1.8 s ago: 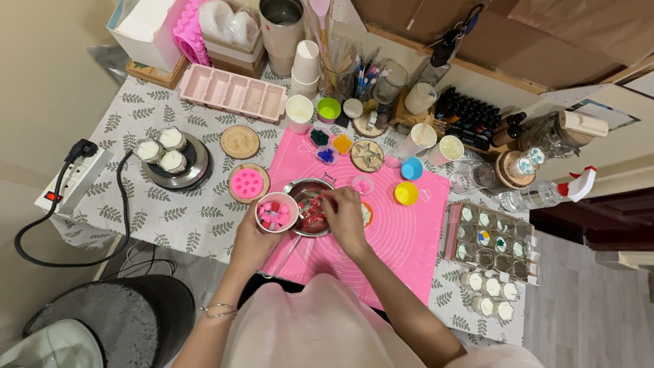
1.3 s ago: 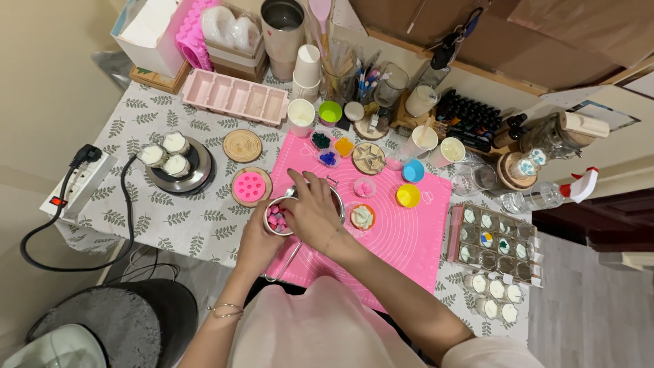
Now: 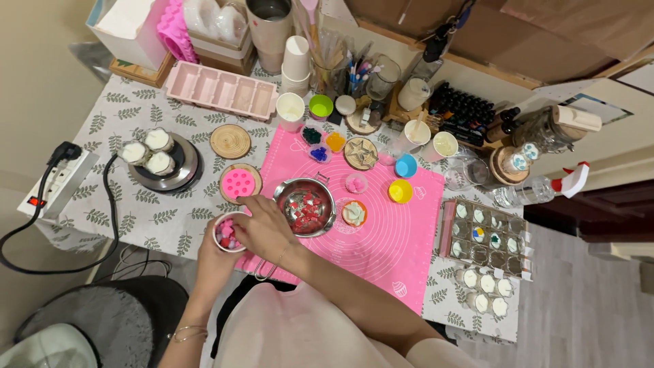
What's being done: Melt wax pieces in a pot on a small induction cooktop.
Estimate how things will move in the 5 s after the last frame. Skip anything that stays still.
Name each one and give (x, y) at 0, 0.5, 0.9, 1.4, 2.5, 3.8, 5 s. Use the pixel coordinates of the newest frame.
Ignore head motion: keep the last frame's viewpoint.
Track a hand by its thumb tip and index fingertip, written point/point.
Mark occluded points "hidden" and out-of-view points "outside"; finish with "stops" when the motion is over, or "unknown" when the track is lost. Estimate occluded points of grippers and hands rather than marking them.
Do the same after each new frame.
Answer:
paper cup of pink wax pieces: (231, 233) (246, 241) (263, 234) (265, 232) (261, 230) (257, 229) (277, 226)
left hand: (250, 243)/(231, 216) (257, 254)/(242, 224) (275, 247)/(260, 215) (278, 246)/(265, 214) (274, 242)/(258, 213) (272, 240)/(256, 211) (285, 233)/(274, 204)
right hand: (238, 230)/(235, 220) (252, 239)/(249, 228) (274, 238)/(268, 227) (270, 238)/(267, 228) (307, 213)/(305, 203) (305, 213)/(306, 206) (296, 243)/(290, 228)

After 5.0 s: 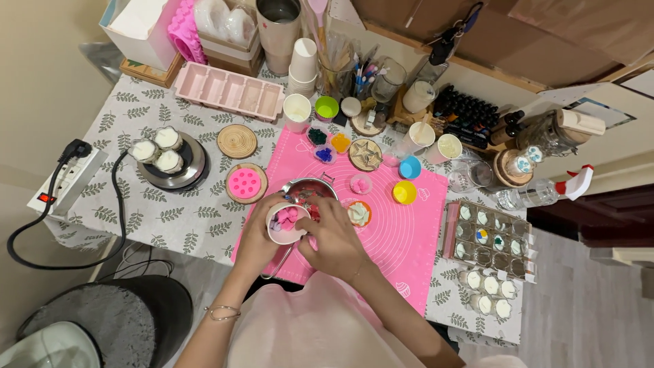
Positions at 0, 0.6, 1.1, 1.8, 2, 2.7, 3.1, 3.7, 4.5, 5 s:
paper cup of pink wax pieces: (287, 223) (285, 219) (286, 220) (279, 222) (275, 222) (250, 207) (262, 199) (371, 165) (355, 156) (340, 153)
steel melting pot with red wax: (310, 202) (310, 202) (310, 202) (310, 202) (310, 202) (310, 202) (310, 202) (310, 202) (273, 182) (218, 157)
left hand: (295, 230)/(285, 201) (296, 229)/(282, 198) (295, 232)/(281, 199) (288, 235)/(276, 200) (287, 235)/(274, 200) (270, 224)/(251, 203) (283, 219)/(275, 198) (301, 245)/(272, 206) (269, 239)/(263, 251) (236, 224)/(238, 237)
right hand: (305, 239)/(300, 225) (307, 239)/(294, 217) (308, 238)/(293, 210) (300, 236)/(283, 220) (297, 243)/(285, 222) (331, 202)/(330, 194) (335, 213)/(340, 183) (352, 184)/(372, 143) (342, 166)/(365, 140) (331, 165)/(355, 138)

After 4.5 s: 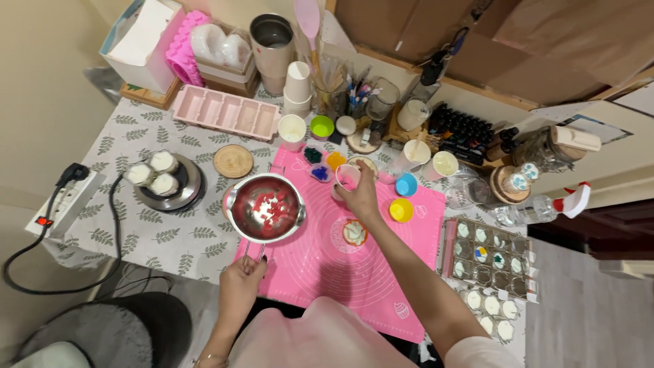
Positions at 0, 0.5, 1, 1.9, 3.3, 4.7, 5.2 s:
paper cup of pink wax pieces: (347, 179) (337, 176) (341, 174) (399, 130) (388, 141) stops
steel melting pot with red wax: (266, 208) (209, 187) (60, 207) (228, 154) outside outside outside
left hand: (264, 263)/(257, 276) (229, 250)/(231, 264) (112, 276)/(114, 291) (230, 228)/(228, 241) (45, 267)/(49, 290) (18, 240)/(13, 257) (20, 239)/(18, 256)
right hand: (336, 187)/(359, 160) (325, 186)/(348, 159) (330, 185)/(349, 157) (387, 136)/(399, 123) (175, 205)/(189, 176) (174, 196)/(193, 172) (171, 194)/(190, 173)

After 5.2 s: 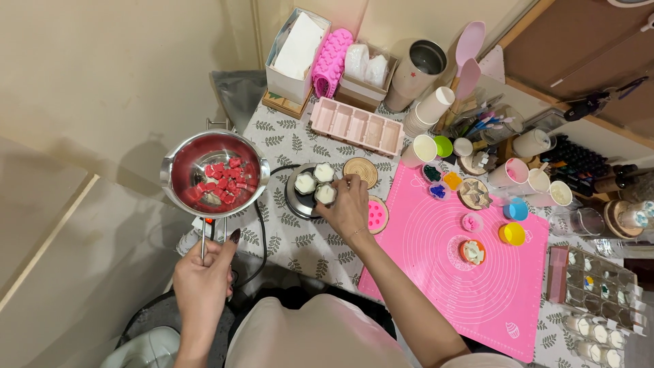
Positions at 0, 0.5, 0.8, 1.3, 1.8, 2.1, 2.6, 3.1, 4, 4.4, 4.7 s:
steel melting pot with red wax: (215, 174) (216, 174) (219, 175) (223, 174) (224, 171) (215, 171) (231, 167) (222, 180) (221, 181) (223, 181) (227, 181)
small glass jar with white candle: (325, 194) (325, 194) (326, 194) (330, 197) (368, 167) (367, 164) (368, 164) (368, 164) (366, 161) stops
left hand: (231, 242)/(229, 257) (232, 244)/(229, 260) (233, 246)/(229, 261) (236, 243)/(233, 259) (237, 241)/(233, 258) (231, 241)/(229, 257) (243, 237)/(239, 254) (236, 251)/(234, 266) stops
right hand: (320, 206)/(335, 187) (321, 209)/(338, 189) (319, 209)/(340, 187) (326, 209)/(340, 189) (358, 176)/(378, 162) (360, 173)/(377, 161) (335, 189)/(339, 164) (327, 190)/(327, 163) (362, 171)/(371, 151) (358, 174)/(371, 153) (355, 170)/(368, 150)

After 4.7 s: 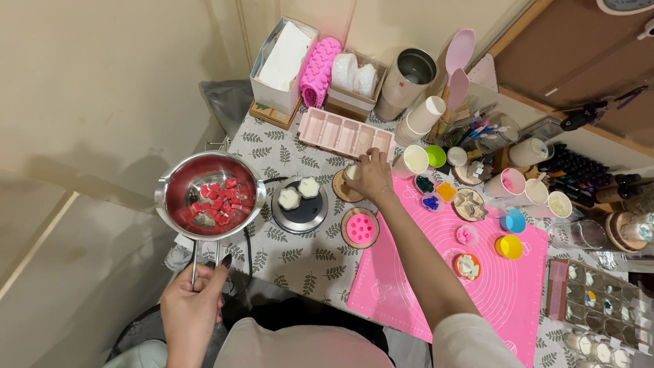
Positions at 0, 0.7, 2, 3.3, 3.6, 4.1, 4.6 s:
steel melting pot with red wax: (211, 195) (215, 196) (213, 204) (214, 200) (213, 200) (224, 200) (212, 209)
small glass jar with white candle: (309, 188) (311, 188) (312, 192) (348, 191) stops
right hand: (348, 181)/(361, 160) (313, 200)/(317, 174) (316, 205)/(319, 179) (344, 201)/(359, 187) (346, 202)/(364, 187) (296, 215)/(294, 184) (293, 210)/(297, 184)

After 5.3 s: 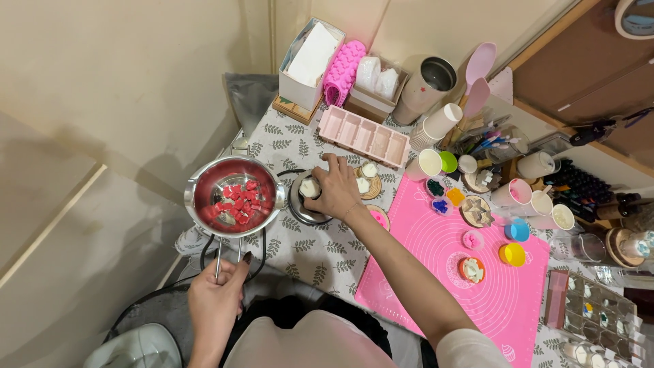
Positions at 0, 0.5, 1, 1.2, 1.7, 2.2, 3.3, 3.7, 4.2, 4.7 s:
steel melting pot with red wax: (235, 197) (234, 198) (240, 195) (247, 192) (251, 195) (252, 184) (238, 147) (236, 148) (242, 154) (240, 156)
small glass jar with white candle: (310, 188) (311, 191) (360, 191) (386, 196) (379, 187) stops
white tissue sheet: (312, 55) (312, 55) (312, 55) (312, 55) (312, 55) (312, 55) (312, 55) (309, 50) (311, 54) (330, 23)
left hand: (244, 262)/(241, 278) (243, 265)/(240, 280) (249, 262)/(245, 277) (254, 258)/(250, 273) (256, 261)/(251, 277) (257, 253)/(253, 267) (251, 207)/(250, 221) (250, 208)/(247, 224) (254, 214)/(253, 229) (255, 220)/(252, 236)
right hand: (310, 201)/(316, 177) (310, 203)/(318, 178) (355, 204)/(369, 181) (376, 206)/(396, 185) (371, 194)/(390, 178) (375, 186)/(389, 169) (302, 91)/(299, 83) (311, 73)/(309, 73) (324, 61)/(325, 57) (352, 8)/(359, 7)

